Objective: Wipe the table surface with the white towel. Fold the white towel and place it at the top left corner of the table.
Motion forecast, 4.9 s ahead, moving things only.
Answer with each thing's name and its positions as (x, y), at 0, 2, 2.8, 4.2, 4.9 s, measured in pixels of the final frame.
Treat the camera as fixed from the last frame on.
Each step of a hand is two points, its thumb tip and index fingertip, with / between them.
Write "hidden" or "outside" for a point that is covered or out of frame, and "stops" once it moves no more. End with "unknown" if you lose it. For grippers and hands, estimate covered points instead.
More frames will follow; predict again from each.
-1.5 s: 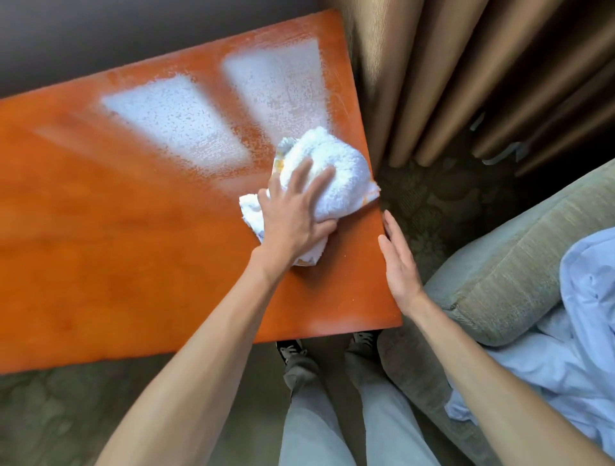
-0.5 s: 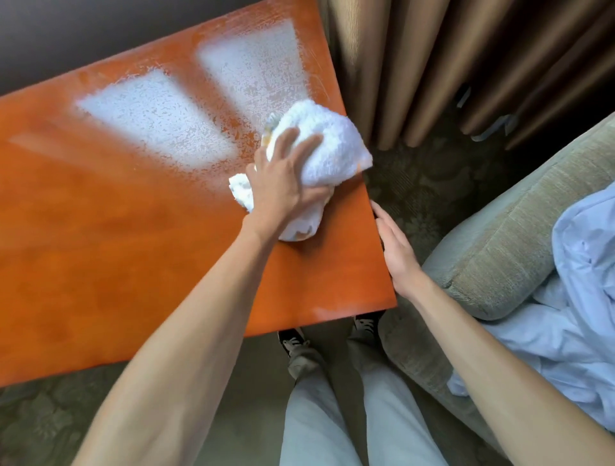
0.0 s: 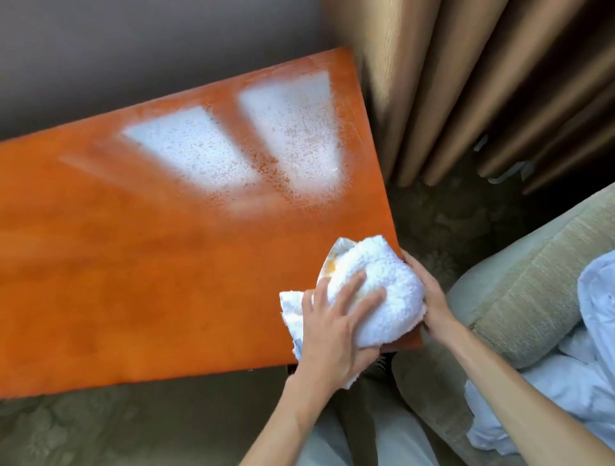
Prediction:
white towel: (357, 300) (198, 309) (90, 343) outside outside
left hand: (378, 346)/(383, 291) (217, 356)/(206, 292) (63, 346)/(54, 343) outside outside
right hand: (396, 263)/(389, 257) (355, 234)/(379, 231) (53, 343)/(99, 311) outside outside

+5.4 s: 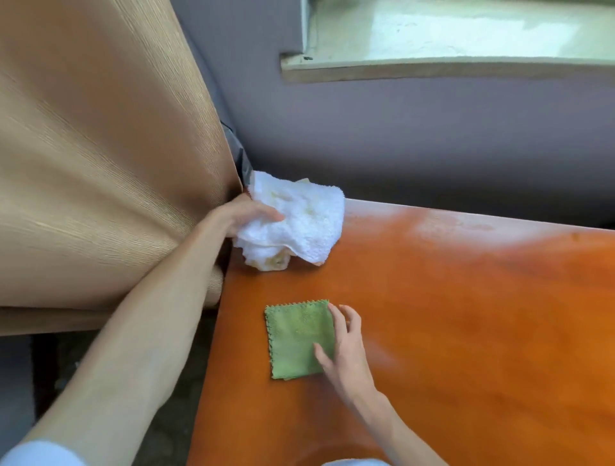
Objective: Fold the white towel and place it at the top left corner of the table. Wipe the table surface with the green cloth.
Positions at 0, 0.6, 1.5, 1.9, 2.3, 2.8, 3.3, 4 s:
white towel: (290, 219) (285, 218) (279, 232) stops
green cloth: (301, 338) (298, 340) (312, 455) outside outside (207, 465) outside outside
left hand: (289, 220)/(283, 207) (312, 240)/(307, 211) outside/(296, 434) outside outside/(242, 449) (232, 461)/(210, 430) outside/(427, 463) outside/(345, 448)
right hand: (317, 344)/(326, 305) (323, 339)/(335, 303) (329, 451)/(322, 400) outside/(415, 446) outside/(422, 444) outside/(424, 442) outside/(452, 461) outside/(548, 463)

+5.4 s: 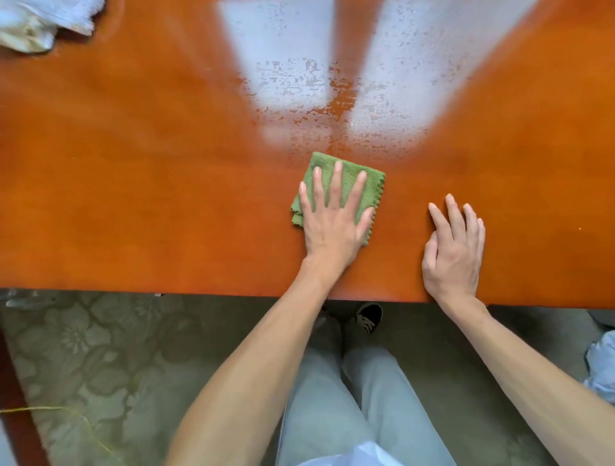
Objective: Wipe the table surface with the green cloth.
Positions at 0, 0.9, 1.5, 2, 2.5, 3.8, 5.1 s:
green cloth: (338, 198) (540, 234) (404, 255) (476, 151) (607, 217) outside (614, 123)
left hand: (367, 209)/(354, 171) (573, 246)/(557, 208) (434, 251)/(404, 228) (507, 164)/(487, 132) outside outside outside
right hand: (431, 232)/(437, 204) (598, 257)/(598, 227) outside outside outside outside outside

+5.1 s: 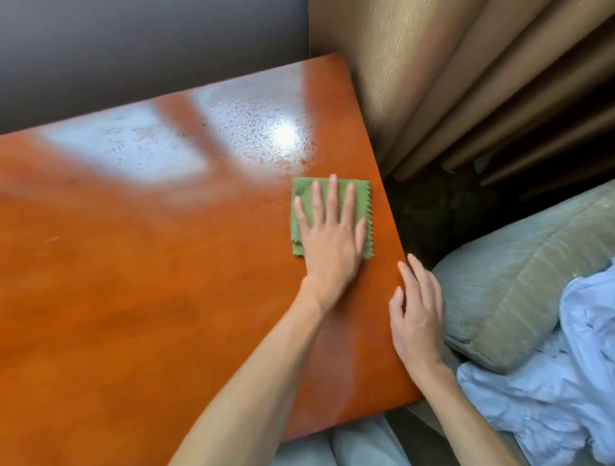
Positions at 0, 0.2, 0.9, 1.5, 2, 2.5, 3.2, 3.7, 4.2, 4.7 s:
green cloth: (332, 218) (371, 286) (356, 217) (149, 246) (128, 272) outside outside outside outside outside
left hand: (361, 221)/(346, 188) (400, 293)/(391, 255) (383, 223)/(371, 191) (175, 233)/(152, 213) (151, 274)/(141, 241) outside outside outside outside outside
right hand: (398, 290)/(402, 264) (417, 273)/(405, 266) (391, 243)/(395, 230) (293, 238)/(296, 204) (259, 237)/(274, 206) (262, 236)/(273, 205) (202, 241)/(213, 209) outside outside outside

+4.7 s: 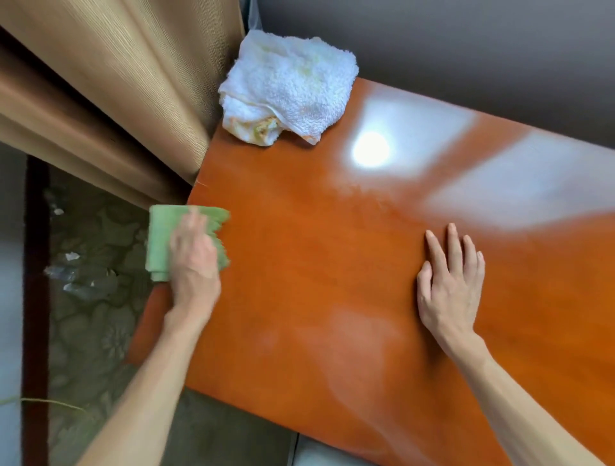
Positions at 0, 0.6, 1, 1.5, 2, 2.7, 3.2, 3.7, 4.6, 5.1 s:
white towel: (287, 87) (287, 87) (287, 87) (287, 87) (287, 87) (282, 86) (280, 174) (292, 212) stops
green cloth: (186, 242) (260, 178) (291, 262) (499, 246) (292, 245) (228, 201) (186, 221) (231, 126) (278, 102) (411, 136)
left hand: (205, 238)/(202, 217) (289, 188)/(282, 158) (325, 263)/(308, 234) (525, 277)/(527, 239) (328, 252)/(313, 220) (260, 198)/(241, 175) (207, 209)/(189, 190) (250, 126)/(229, 97) (330, 103)/(292, 72) (458, 157)/(440, 116)
right hand: (431, 263)/(440, 232) (432, 261)/(441, 234) (451, 261)/(452, 235) (590, 267)/(596, 247) (495, 244)/(505, 224) (278, 64)/(335, 91) (282, 176)/(299, 172) (320, 234)/(367, 203) (473, 232)/(484, 208) (474, 232)/(486, 207)

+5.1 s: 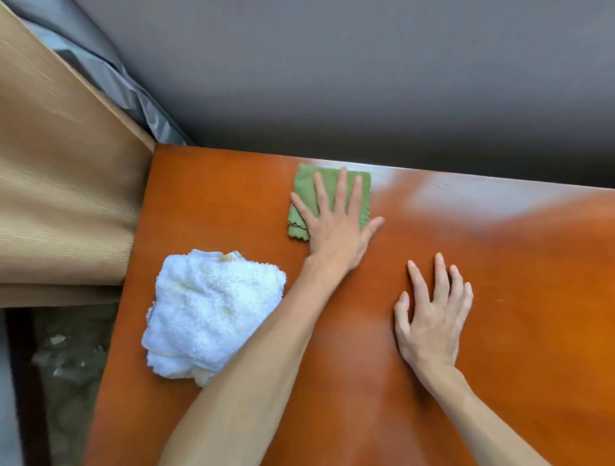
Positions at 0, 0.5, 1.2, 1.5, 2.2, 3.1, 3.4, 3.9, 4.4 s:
white towel: (212, 315) (212, 315) (222, 313) (214, 295) (181, 213) stops
green cloth: (330, 204) (298, 220) (373, 290) (373, 290) (373, 290) (343, 210) (525, 293) (505, 439) (435, 224)
left hand: (380, 217)/(356, 177) (343, 220)/(316, 190) (199, 283)/(147, 276) (195, 272)/(181, 263) (270, 251)/(260, 223) (371, 195)/(340, 173) (552, 297)/(528, 258) (525, 438)/(502, 392) (454, 218)/(435, 187)
right hand: (410, 292)/(418, 262) (429, 293)/(439, 267) (249, 307)/(281, 266) (222, 284)/(253, 235) (394, 315)/(392, 286) (532, 340)/(544, 309) (558, 345)/(557, 316) outside outside

